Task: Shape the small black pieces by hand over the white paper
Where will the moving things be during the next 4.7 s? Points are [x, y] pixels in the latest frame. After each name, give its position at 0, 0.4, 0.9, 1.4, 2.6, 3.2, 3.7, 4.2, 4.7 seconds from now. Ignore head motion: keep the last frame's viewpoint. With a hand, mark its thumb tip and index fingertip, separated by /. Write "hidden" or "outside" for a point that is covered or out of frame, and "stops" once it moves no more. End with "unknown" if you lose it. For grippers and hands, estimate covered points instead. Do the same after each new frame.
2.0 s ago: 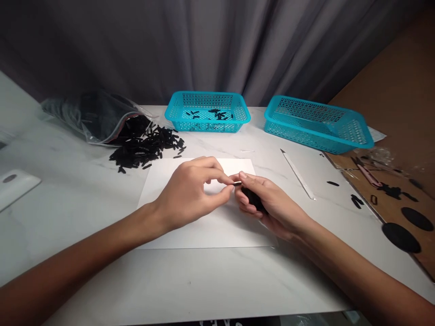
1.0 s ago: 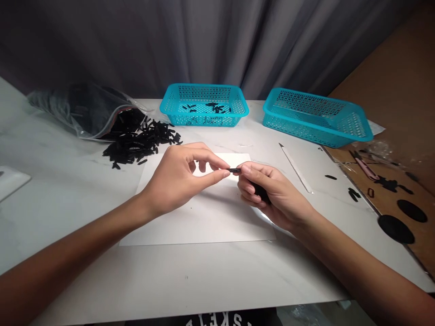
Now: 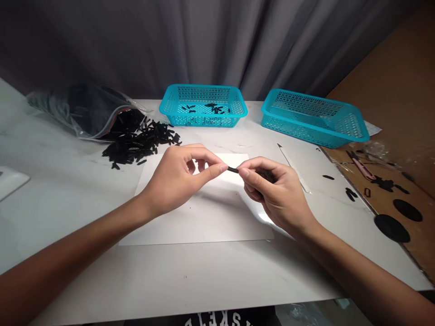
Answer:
bunch of small black pieces: [266, 177] [266, 176] [267, 176] [266, 176] [261, 193] [254, 190] [267, 187] [270, 185] [256, 189]
small black strip: [232, 169] [234, 167] [234, 167] [235, 169] [229, 168] [227, 165] [237, 170] [238, 171] [225, 147]
left hand: [227, 165]/[225, 172] [228, 164]/[228, 169] [226, 164]/[229, 169] [231, 168]/[232, 173] [222, 164]/[220, 174] [220, 163]/[219, 172] [229, 170]/[228, 183] [229, 173]/[226, 185] [215, 141]/[214, 149]

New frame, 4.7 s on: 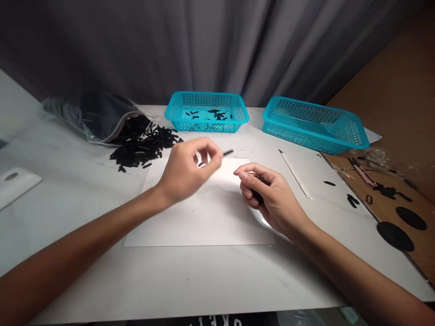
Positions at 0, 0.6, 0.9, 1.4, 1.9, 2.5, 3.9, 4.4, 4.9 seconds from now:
bunch of small black pieces: [258, 193] [254, 191] [258, 181] [265, 186] [268, 188] [268, 188] [269, 190] [260, 198] [250, 197]
small black strip: [228, 152] [216, 165] [235, 173] [233, 179] [233, 181] [235, 183] [235, 184] [218, 165] [212, 166]
left hand: [219, 146]/[217, 154] [216, 166]/[217, 168] [232, 174]/[234, 175] [229, 182]/[228, 179] [230, 186]/[227, 181] [229, 179]/[230, 192] [229, 179]/[229, 195] [212, 164]/[210, 172] [220, 182]/[220, 178]
right hand: [238, 171]/[238, 177] [236, 169]/[237, 177] [235, 172]/[233, 175] [236, 183]/[235, 181] [238, 186]/[238, 183] [242, 178]/[240, 189] [242, 182]/[239, 190] [240, 174]/[235, 182] [241, 167]/[232, 184]

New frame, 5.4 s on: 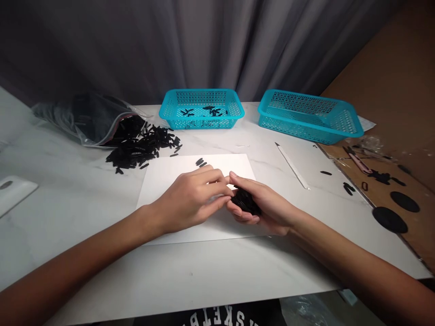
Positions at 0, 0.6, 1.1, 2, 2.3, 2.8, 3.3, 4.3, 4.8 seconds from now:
bunch of small black pieces: [245, 202] [250, 193] [253, 190] [253, 189] [253, 189] [255, 186] [257, 187] [260, 187] [267, 182]
left hand: [226, 195]/[232, 195] [219, 175]/[220, 183] [220, 174]/[219, 182] [222, 172]/[220, 184] [221, 171]/[220, 183] [221, 173]/[220, 177] [221, 174]/[222, 182] [224, 174]/[227, 176] [227, 176]/[228, 177]
right hand: [228, 172]/[230, 197] [227, 176]/[228, 186] [229, 174]/[230, 180] [230, 175]/[231, 180] [229, 176]/[231, 181] [229, 177]/[230, 180] [231, 176]/[232, 182] [233, 178]/[231, 180] [236, 179]/[232, 175]

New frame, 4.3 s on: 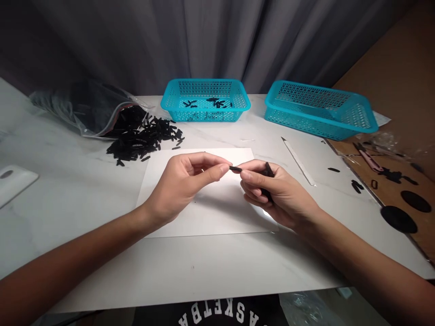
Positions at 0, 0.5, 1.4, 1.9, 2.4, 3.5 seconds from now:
bunch of small black pieces: [268, 182] [276, 177] [254, 183] [268, 176] [271, 179] [273, 180]
small black strip: [235, 169] [237, 169] [176, 105] stops
small black strip: hidden hidden [251, 176] [237, 166] [233, 176] [236, 177]
left hand: [230, 167]/[233, 169] [233, 170]/[234, 170] [244, 176]/[250, 177] [235, 171]/[236, 169] [229, 179]/[230, 177] [233, 180]/[228, 180]
right hand: [239, 172]/[237, 174] [242, 173]/[239, 168] [226, 188]/[247, 199] [237, 177]/[231, 179] [241, 174]/[236, 177] [244, 175]/[247, 182]

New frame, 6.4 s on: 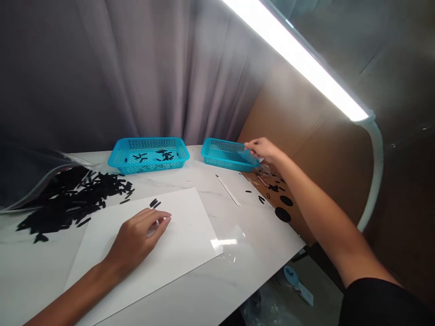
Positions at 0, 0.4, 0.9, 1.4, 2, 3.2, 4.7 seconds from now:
bunch of small black pieces: hidden [182, 223] [184, 235] [189, 227] [195, 216] [198, 214] [200, 214]
small black strip: hidden hidden hidden [182, 222] [174, 215] [177, 224] [176, 223]
left hand: [168, 219]/[170, 220] [174, 229]/[177, 225] [180, 234]/[182, 236] [176, 223]/[178, 225] [167, 217]/[168, 219] [172, 228]/[170, 226] [166, 229]/[171, 234]
right hand: [241, 146]/[242, 145] [165, 206]/[167, 219] [162, 218]/[178, 228] [169, 209]/[173, 226] [176, 211]/[174, 223] [181, 220]/[178, 230] [179, 223]/[178, 223]

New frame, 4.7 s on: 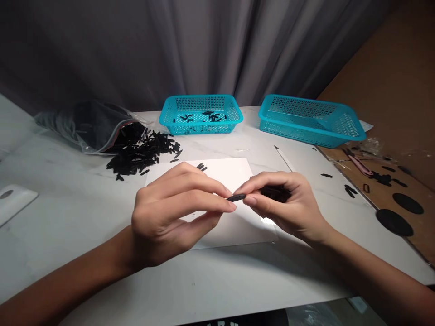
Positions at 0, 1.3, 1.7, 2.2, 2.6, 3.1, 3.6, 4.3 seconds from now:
bunch of small black pieces: [275, 193] [268, 195] [265, 195] [264, 194] [264, 191] [266, 191] [266, 190] [263, 192]
left hand: [224, 202]/[234, 211] [236, 201]/[240, 209] [239, 207]/[239, 210] [238, 202]/[241, 206] [228, 188]/[229, 199] [228, 187]/[229, 203] [226, 188]/[229, 201] [230, 191]/[231, 196]
right hand: [240, 198]/[238, 196] [246, 199]/[241, 210] [243, 200]/[239, 210] [239, 198]/[233, 204] [237, 191]/[233, 193] [237, 193]/[235, 196] [240, 192]/[235, 194] [233, 196]/[232, 196]

